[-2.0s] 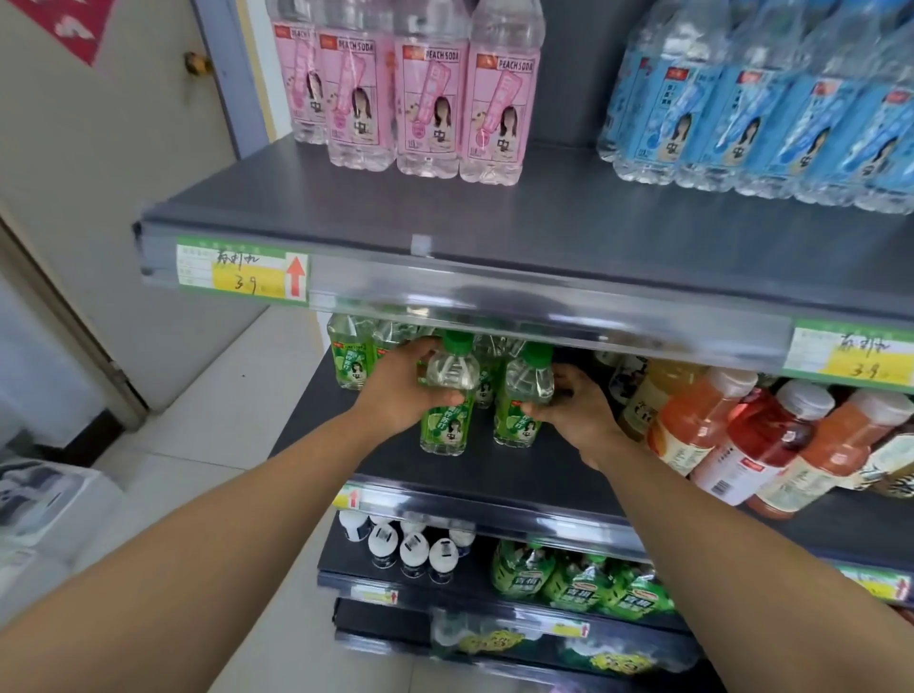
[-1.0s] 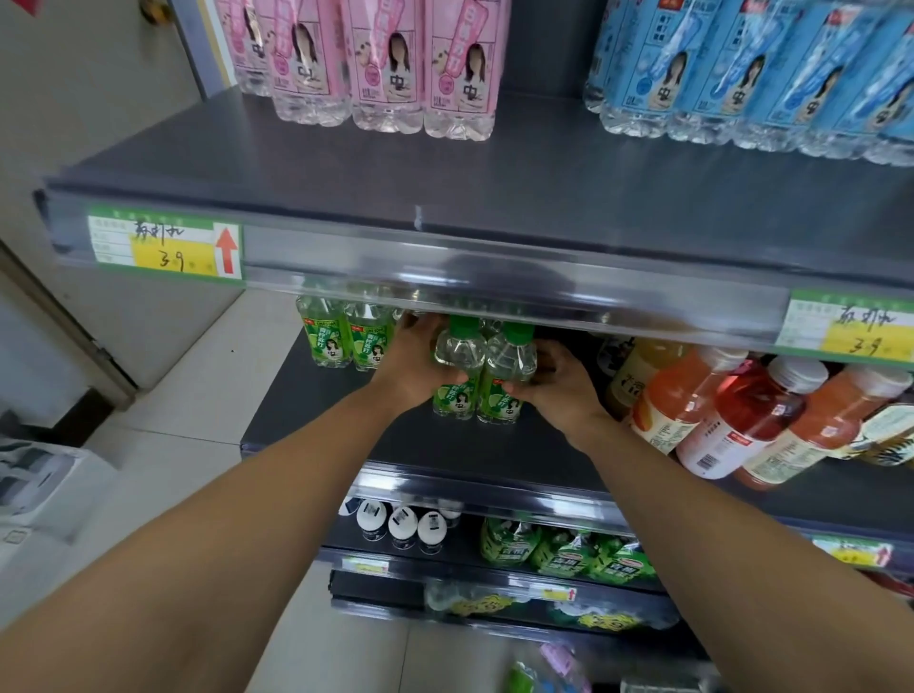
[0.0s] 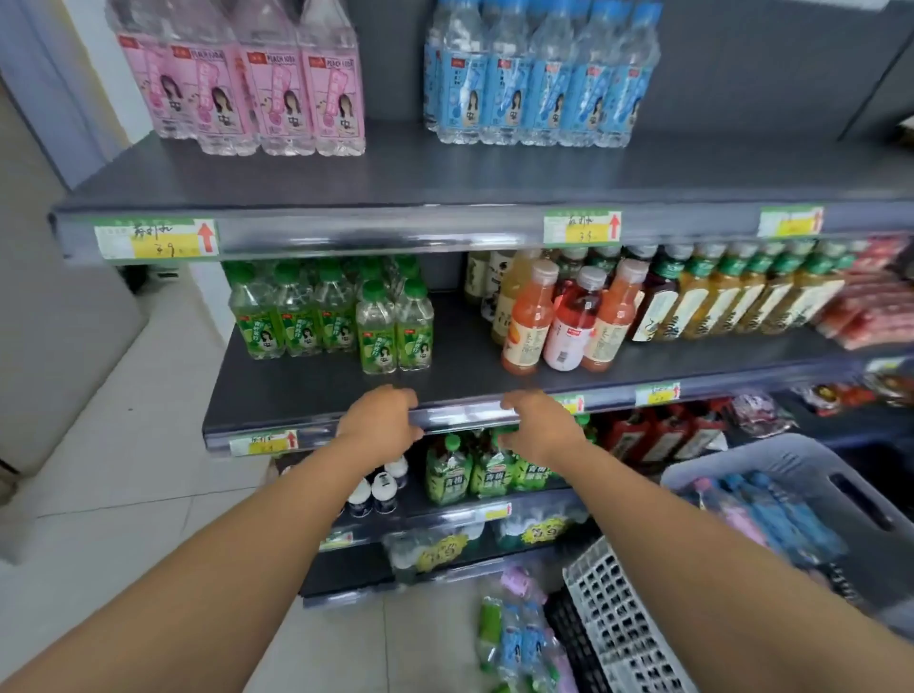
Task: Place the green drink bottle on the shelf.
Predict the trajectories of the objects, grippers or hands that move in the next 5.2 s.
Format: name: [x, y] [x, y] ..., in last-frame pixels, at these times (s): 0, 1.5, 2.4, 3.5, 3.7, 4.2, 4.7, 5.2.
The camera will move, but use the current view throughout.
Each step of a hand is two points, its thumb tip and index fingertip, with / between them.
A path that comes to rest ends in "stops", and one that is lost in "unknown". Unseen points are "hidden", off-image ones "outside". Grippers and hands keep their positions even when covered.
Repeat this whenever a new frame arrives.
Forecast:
green drink bottle: hidden outside outside outside outside outside outside [493, 625]
green drink bottle: hidden outside outside outside outside outside [808, 610] [543, 521]
left hand: [421, 426]/[412, 405] outside outside outside outside outside/[906, 649] [776, 584]/[726, 561] [483, 522]/[444, 498]
right hand: [498, 434]/[501, 399] outside outside outside outside outside [822, 631]/[803, 539] [533, 543]/[538, 461]

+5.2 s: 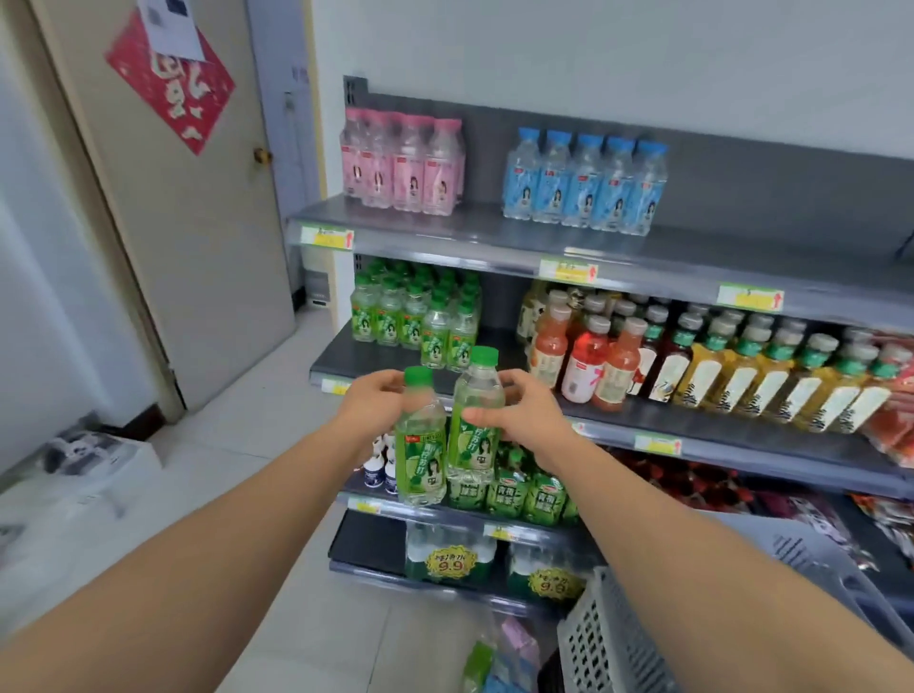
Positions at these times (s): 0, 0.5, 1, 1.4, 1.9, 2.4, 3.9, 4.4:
green drink bottle: [420, 437] [333, 363] [347, 330] [352, 325] [356, 320] [370, 326] [384, 323] [384, 323]
green drink bottle: [476, 417] [400, 353] [400, 321] [398, 319] [405, 324] stops
left hand: [434, 389]/[420, 380] [344, 327]/[336, 320] [355, 304]/[351, 299] [360, 300]/[356, 299] [366, 300]/[364, 292] [376, 309]/[376, 298] [371, 332]/[377, 325] [446, 399]/[449, 392]
right hand: [459, 412]/[483, 383] [383, 351]/[415, 322] [388, 324]/[418, 295] [390, 324]/[407, 282] [400, 329]/[414, 292] [402, 330]/[419, 292] [429, 344]/[436, 321] [508, 441]/[523, 426]

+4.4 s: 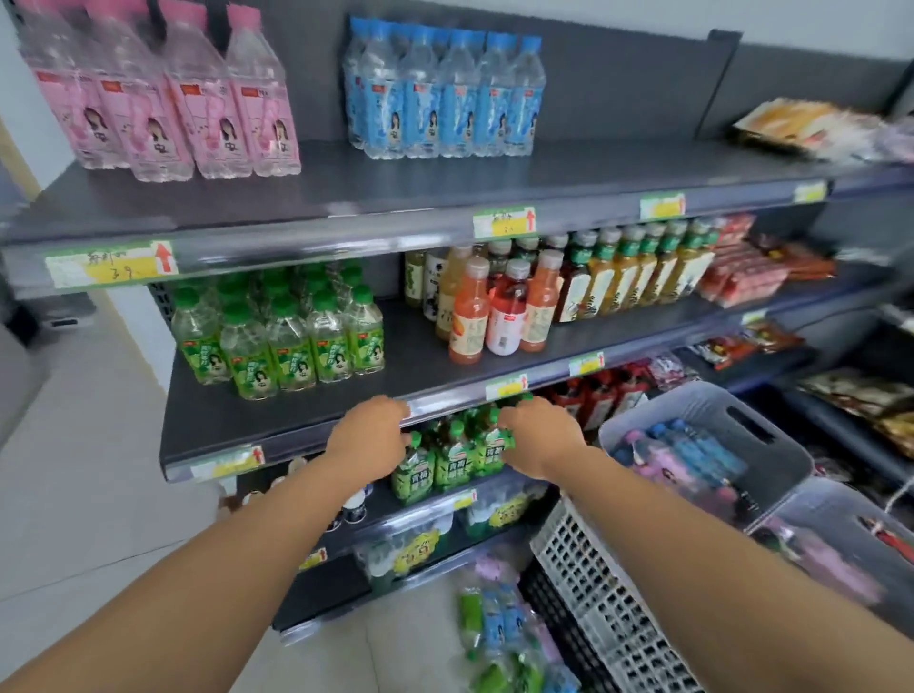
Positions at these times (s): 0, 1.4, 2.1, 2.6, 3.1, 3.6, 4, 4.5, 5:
green drink bottle: hidden [862, 583] [825, 573] [807, 584] [830, 600] [896, 532] [858, 491] [693, 478] [415, 484]
pink peach soda bottle: [828, 566] [828, 566] [820, 583] [782, 592] [795, 597] [838, 529] [793, 497] [616, 502] [347, 518]
left hand: [407, 430]/[402, 417] [835, 568]/[819, 551] [814, 585]/[828, 576] [798, 594]/[771, 581] [811, 601]/[787, 584] [861, 533]/[838, 497] [812, 446]/[781, 453] [640, 461]/[588, 426] [359, 462]/[330, 404]
right hand: [500, 445]/[502, 417] [890, 602]/[891, 583] [828, 585]/[827, 583] [817, 596]/[823, 593] [818, 614]/[821, 618] [873, 505]/[862, 511] [837, 464]/[809, 435] [647, 450]/[639, 406] [371, 452]/[374, 370]

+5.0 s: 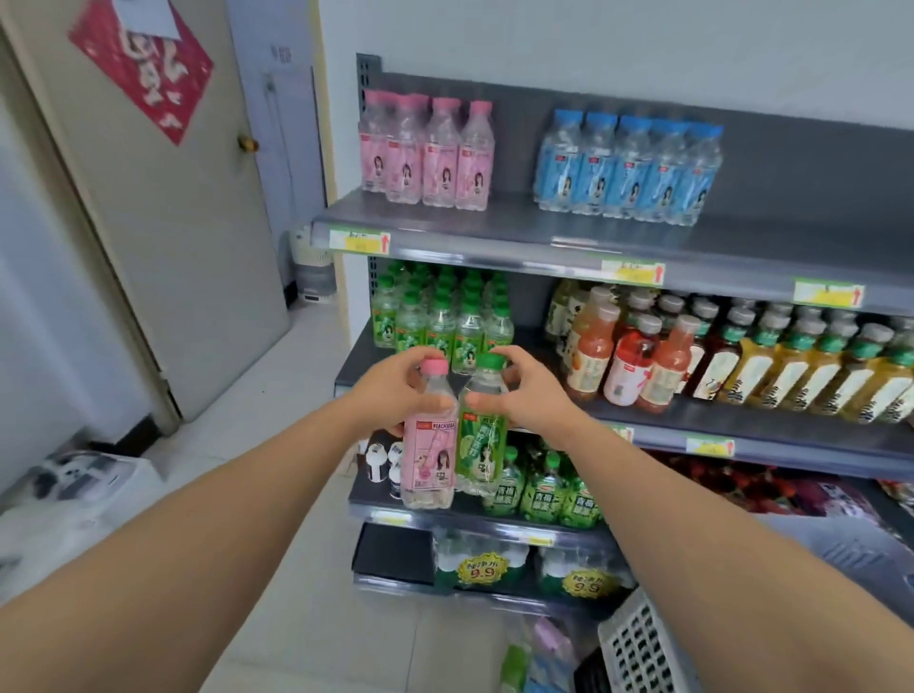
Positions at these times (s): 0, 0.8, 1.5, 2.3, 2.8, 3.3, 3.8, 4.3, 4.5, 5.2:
green drink bottle: [481, 426] [382, 336] [374, 329] [377, 321] stops
pink peach soda bottle: [430, 434] [330, 343] [322, 324] [337, 317] [360, 332] [382, 300] [394, 170] [355, 151] [359, 149] [371, 150]
left hand: [451, 399]/[447, 357] [335, 324]/[331, 293] [328, 310]/[328, 281] [346, 303]/[344, 282] [368, 318]/[361, 297] [391, 282]/[386, 253] [394, 188]/[388, 161] [360, 163]/[352, 145] [364, 160]/[355, 143] [374, 169]/[377, 144]
right hand: [461, 396]/[486, 348] [368, 331]/[379, 286] [362, 330]/[375, 291] [373, 316]/[384, 291] [362, 346]/[366, 314] [383, 309]/[392, 279] [388, 167]/[412, 141] [411, 169]/[425, 157] [423, 169]/[432, 165] [450, 152]/[481, 154]

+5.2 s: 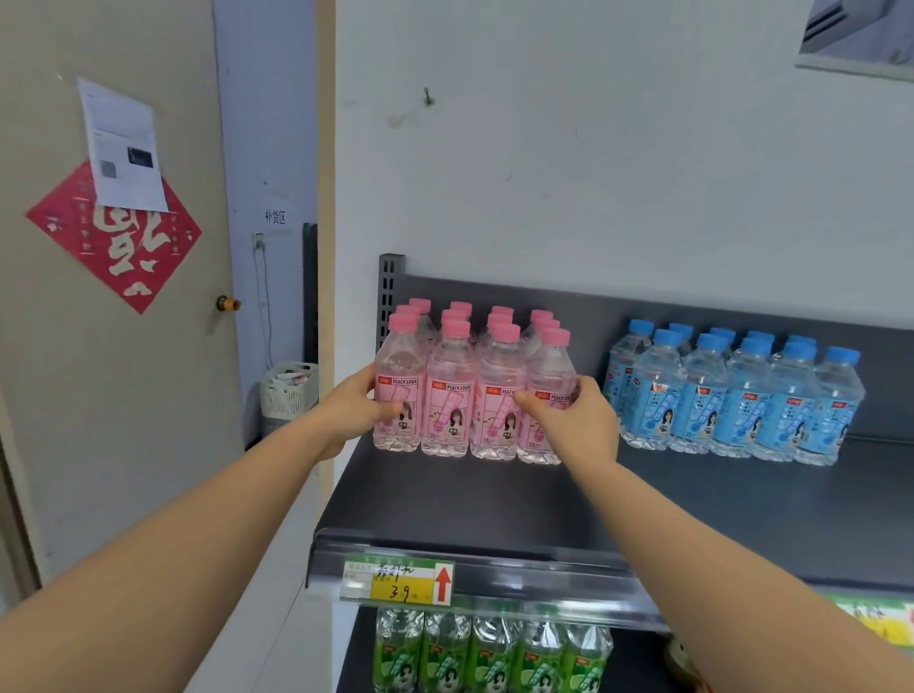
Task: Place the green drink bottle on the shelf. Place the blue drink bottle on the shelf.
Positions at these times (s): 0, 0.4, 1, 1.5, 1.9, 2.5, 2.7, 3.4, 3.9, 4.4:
pink peach soda bottle: [398, 383] [397, 383] [400, 383] [423, 397] stops
left hand: [402, 407]/[406, 373] [399, 401]/[397, 372] [402, 399]/[402, 377] [416, 437]/[392, 417] [607, 605]/[586, 545] outside outside outside outside outside
right hand: [516, 391]/[554, 388] [528, 394]/[556, 388] [527, 395]/[561, 385] [576, 470]/[604, 430] [779, 672]/[761, 604] outside outside outside outside outside

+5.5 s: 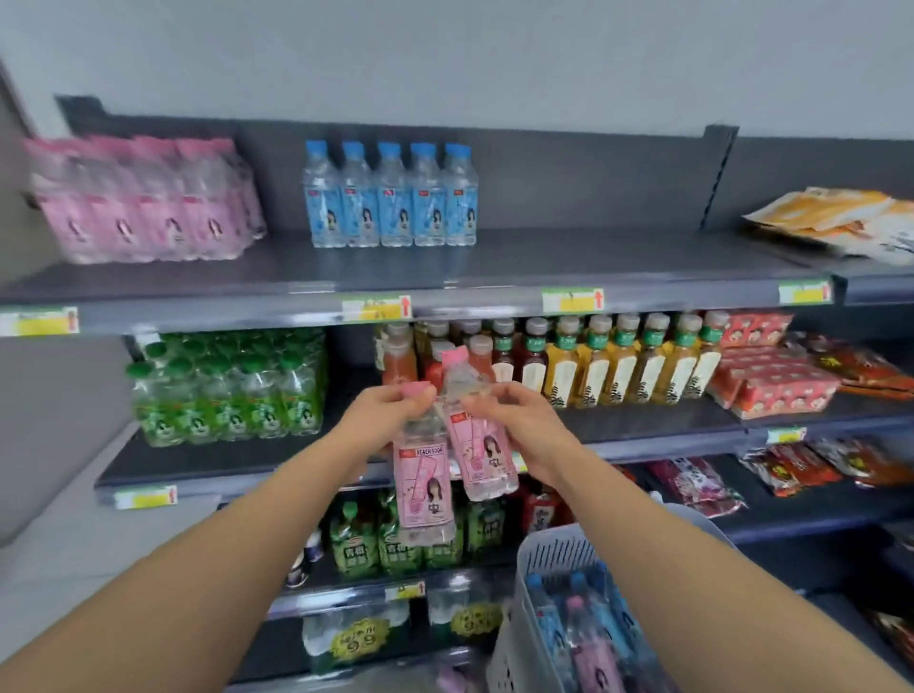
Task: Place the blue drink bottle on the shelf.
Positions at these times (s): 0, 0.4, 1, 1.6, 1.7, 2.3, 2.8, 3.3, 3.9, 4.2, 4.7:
pink peach soda bottle: [423, 466] [213, 374] [18, 256] [80, 204] [87, 202] [115, 203] [145, 214] [149, 215] [112, 198] [112, 198] hidden
pink peach soda bottle: [477, 426] [318, 341] [200, 229] [226, 227] [224, 225] [225, 227] [226, 229] [226, 229] [230, 222] stops
left hand: [435, 383]/[435, 386] [238, 290]/[236, 306] [26, 162]/[30, 185] [64, 122]/[59, 146] [68, 124]/[66, 149] [123, 146]/[106, 140] [152, 163]/[142, 161] [143, 167]/[118, 159] [157, 218]/[154, 196] [245, 289]/[252, 266] [471, 449]/[475, 431]
right hand: [459, 401]/[473, 404] [281, 319]/[309, 292] [136, 195]/[196, 176] [188, 204]/[225, 193] [187, 203]/[223, 192] [195, 216]/[226, 193] [205, 238]/[228, 220] [209, 243]/[235, 225] [275, 267]/[294, 246] [354, 329]/[375, 308] [559, 482]/[579, 455]

